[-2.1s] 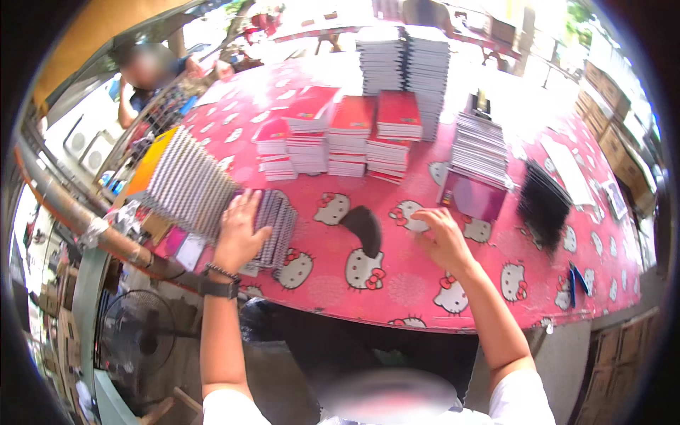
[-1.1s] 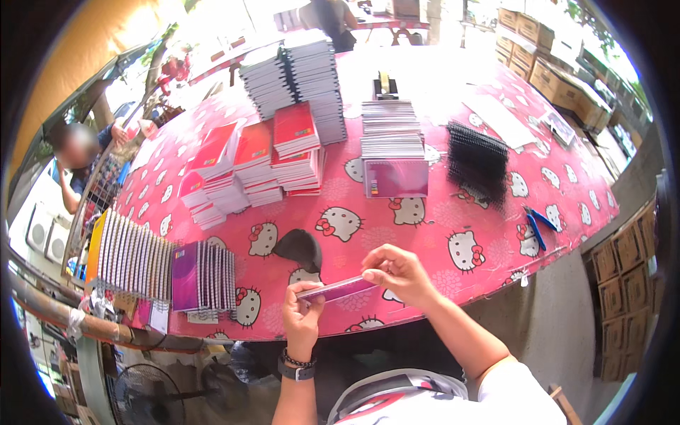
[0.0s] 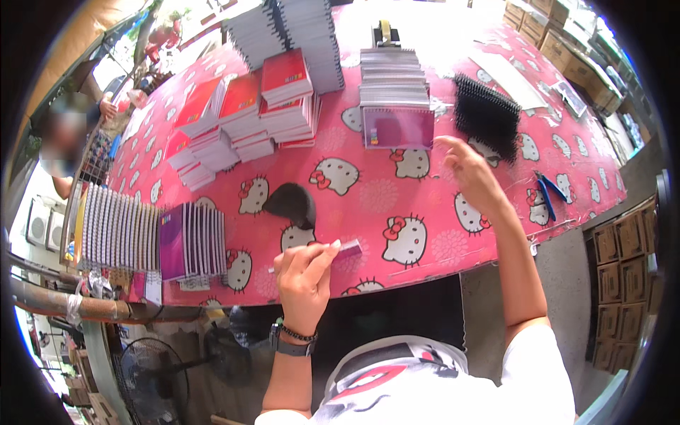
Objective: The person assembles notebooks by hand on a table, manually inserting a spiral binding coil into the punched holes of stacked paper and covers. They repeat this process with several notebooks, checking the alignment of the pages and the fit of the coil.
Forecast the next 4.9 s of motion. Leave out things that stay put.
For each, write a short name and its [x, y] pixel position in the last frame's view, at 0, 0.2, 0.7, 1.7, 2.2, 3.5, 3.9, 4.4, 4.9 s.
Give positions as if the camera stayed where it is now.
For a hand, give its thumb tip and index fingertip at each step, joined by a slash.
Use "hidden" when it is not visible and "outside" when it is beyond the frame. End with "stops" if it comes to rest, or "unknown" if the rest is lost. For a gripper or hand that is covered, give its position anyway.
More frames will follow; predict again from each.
purple notebook: [331, 253] [326, 254] [321, 257] [306, 264] [301, 267] [318, 270] [320, 267] [322, 269] [308, 263]
black rubber pad: [292, 203] [292, 203] [292, 203] [299, 196] [351, 219] [344, 242] [320, 236] [301, 242] [298, 208]
black spiral coil: hidden [388, 231] [373, 243] [390, 257] [387, 276] [359, 270] [336, 263] [333, 264] [299, 245]
left hand: [329, 261]/[337, 244] [334, 258]/[334, 245] [333, 260]/[337, 248] [362, 268]/[351, 257] [368, 270]/[357, 262] [329, 266]/[300, 246] [335, 264]/[305, 252] [335, 265]/[306, 244] [323, 249]/[306, 242]
right hand: [447, 162]/[437, 148] [383, 241]/[370, 225] [373, 242]/[364, 237] [325, 219]/[315, 214] [357, 241]/[342, 216] [363, 253]/[347, 241] [328, 247]/[330, 231] [315, 247]/[313, 234] [316, 255]/[304, 234]

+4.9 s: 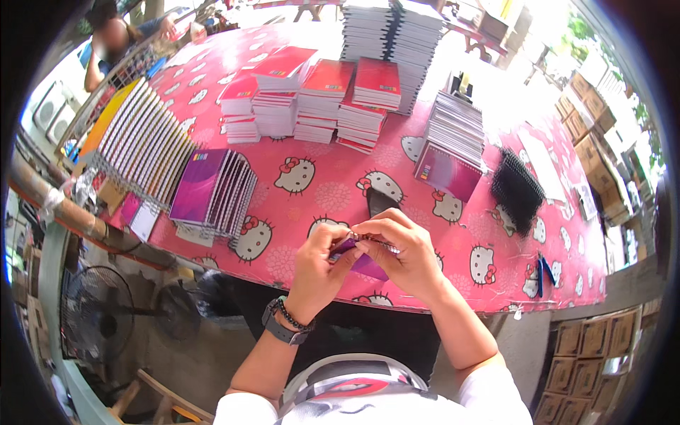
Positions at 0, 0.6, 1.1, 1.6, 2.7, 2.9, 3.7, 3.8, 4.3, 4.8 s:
purple notebook: [363, 258] [356, 261] [200, 184] [193, 171] [202, 176] stops
purple notebook: [447, 173] [447, 173] [447, 173] [447, 173] [361, 242] [338, 254] [361, 265] [356, 266] [354, 262] [357, 267]
black rubber pad: [381, 203] [381, 203] [376, 217] [327, 203] [334, 201] stops
black spiral coil: [361, 239] [353, 252] [228, 148] [214, 176] [221, 180] stops
black spiral coil: hidden hidden hidden hidden hidden hidden [502, 194] [509, 188] [417, 256] [411, 267]
left hand: [361, 251]/[348, 239] [356, 260]/[344, 248] [172, 200]/[157, 190] [221, 201]/[205, 178] [342, 252]/[332, 231] [336, 262]/[328, 239] [352, 268]/[370, 258] [345, 273]/[363, 262] [366, 267]/[366, 254] [370, 270]/[370, 260]
right hand: [360, 254]/[358, 231] [364, 258]/[361, 244] [371, 247]/[367, 210] [331, 231]/[333, 203] [400, 247]/[407, 239] [373, 246]/[371, 243] [501, 194]/[501, 192] [511, 189]/[510, 182] [411, 261]/[404, 249] [402, 272]/[398, 265]

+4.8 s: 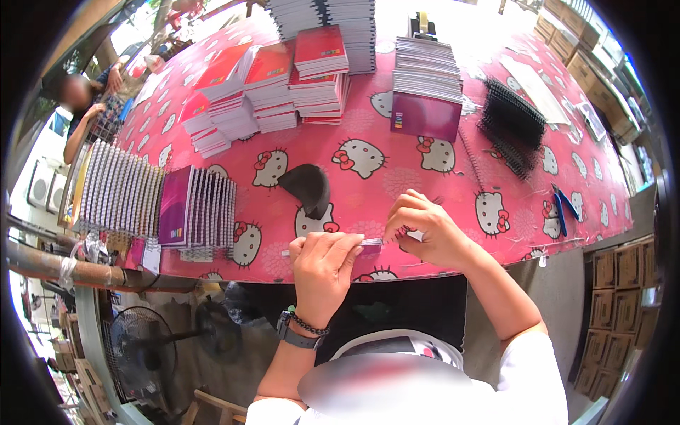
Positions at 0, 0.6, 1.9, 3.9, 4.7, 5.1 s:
purple notebook: [348, 248] [320, 254] [332, 258] [337, 248] [345, 260] [349, 256]
black rubber pad: [307, 187] [307, 187] [387, 255] [330, 209] stops
black spiral coil: [404, 235] [415, 245] [410, 274] [332, 237] [339, 248] [351, 252]
left hand: [360, 248]/[357, 238] [387, 260]/[383, 245] [357, 262]/[343, 253] [331, 244]/[322, 236] [333, 255]/[326, 243] [335, 258]/[328, 247]
right hand: [396, 243]/[388, 236] [381, 207]/[356, 189] [400, 266]/[384, 242] [352, 246]/[341, 223] [351, 257]/[340, 238] [343, 266]/[342, 246]

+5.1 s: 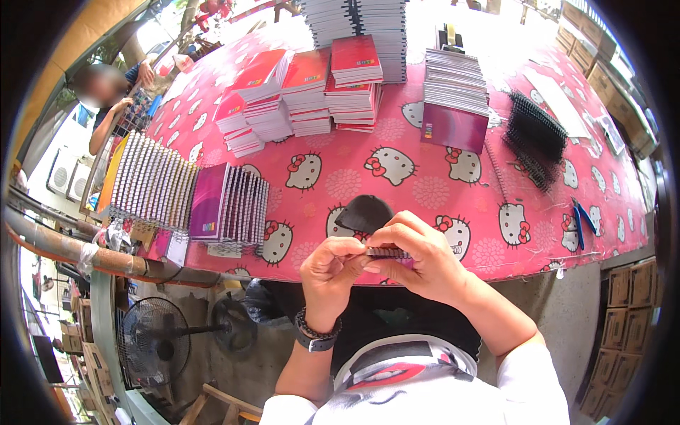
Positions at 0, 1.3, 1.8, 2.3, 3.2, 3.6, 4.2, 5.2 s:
purple notebook: [382, 256] [211, 183] [207, 200] stops
purple notebook: [454, 129] [454, 129] [448, 123] [395, 232] [387, 250] [386, 253] [387, 253] [381, 252]
black rubber pad: [363, 212] [346, 178] [351, 192] stops
black spiral coil: [385, 253] [225, 181] [223, 199] stops
left hand: [366, 259]/[360, 248] [238, 197]/[211, 173] [256, 199]/[236, 170] [377, 242]/[368, 225] [367, 259]/[360, 239] [366, 260]/[362, 241] [369, 259]/[360, 229] [342, 253]/[335, 226]
right hand: [374, 266]/[375, 247] [358, 203]/[360, 171] [459, 120]/[464, 105] [415, 228]/[416, 216] [406, 258]/[406, 254] [400, 269]/[403, 255] [401, 269]/[400, 253] [404, 244]/[404, 244]

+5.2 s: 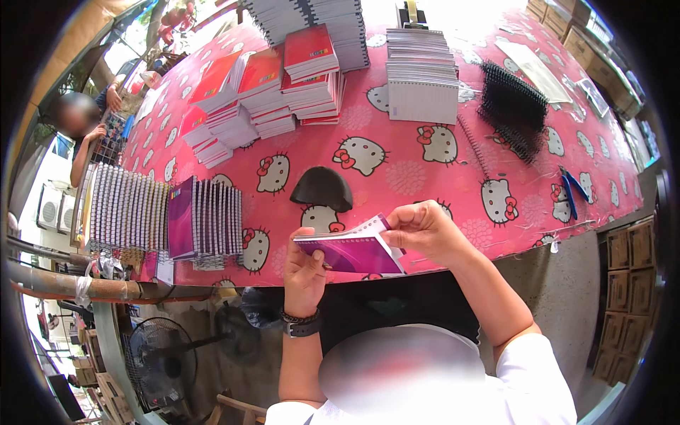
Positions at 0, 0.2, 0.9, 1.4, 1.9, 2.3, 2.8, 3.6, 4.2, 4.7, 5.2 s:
purple notebook: [351, 253] [349, 256] [334, 235] [333, 242] [346, 246] [345, 243] [348, 242] [335, 249] [331, 249] [345, 260] [320, 247]
black rubber pad: [322, 188] [322, 188] [322, 188] [322, 188] [322, 188] [322, 188] [322, 188] [321, 186] [358, 203] [397, 236] [379, 239]
black spiral coil: [473, 146] [473, 146] [442, 187] [414, 222] [395, 229] [402, 225] [401, 229] [414, 245] [407, 263] [402, 264] [357, 249]
loose purple cover sheet: [391, 234] [392, 227] [414, 108] stops
left hand: [320, 253]/[310, 226] [319, 249]/[309, 225] [311, 247]/[301, 239] [316, 251]/[304, 245] [365, 246]/[365, 230] [364, 243]/[362, 232] [359, 244]/[363, 232] [385, 256]/[378, 238] [383, 265]/[374, 245] [363, 262]/[349, 248] [348, 253]/[305, 219]
right hand: [380, 238]/[381, 237] [382, 244]/[383, 242] [452, 113]/[465, 99] [406, 224]/[395, 200] [389, 238]/[380, 225] [401, 231]/[393, 219] [400, 237]/[392, 226] [356, 197]/[336, 188] [366, 221]/[352, 198] [396, 256]/[390, 236] [382, 246]/[371, 236]

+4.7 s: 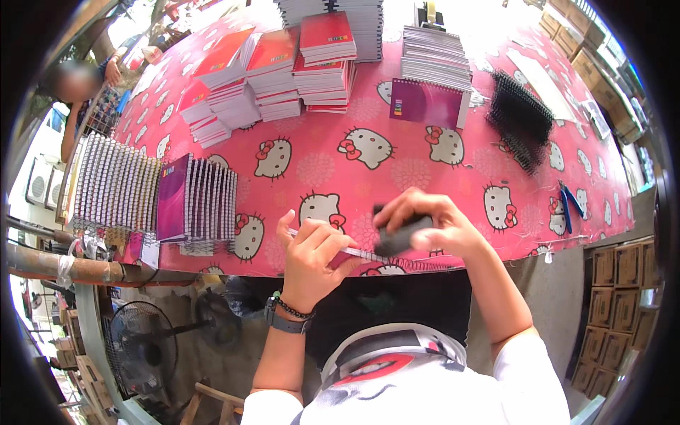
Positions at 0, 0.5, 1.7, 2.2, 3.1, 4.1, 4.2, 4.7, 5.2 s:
purple notebook: [345, 253] [323, 237] [355, 243] [362, 248] [336, 249] [174, 187] [168, 189] [168, 189] hidden
black rubber pad: [401, 233] [381, 234] [373, 175] stops
black spiral coil: [404, 261] [359, 242] [357, 230] [368, 246] [334, 248] [191, 186] [187, 193] hidden hidden
left hand: [362, 257]/[349, 241] [347, 246]/[305, 208] [346, 241]/[333, 229] [344, 254]/[339, 243] [336, 244]/[325, 238] [199, 218]/[183, 200] [196, 221]/[172, 204] unknown
right hand: [401, 253]/[393, 231] [389, 242]/[375, 230] [348, 248]/[342, 223] [359, 257]/[357, 236] [353, 255]/[339, 228] [446, 216]/[445, 196] [530, 217]/[524, 180] [620, 325]/[629, 292] [631, 319]/[640, 281]

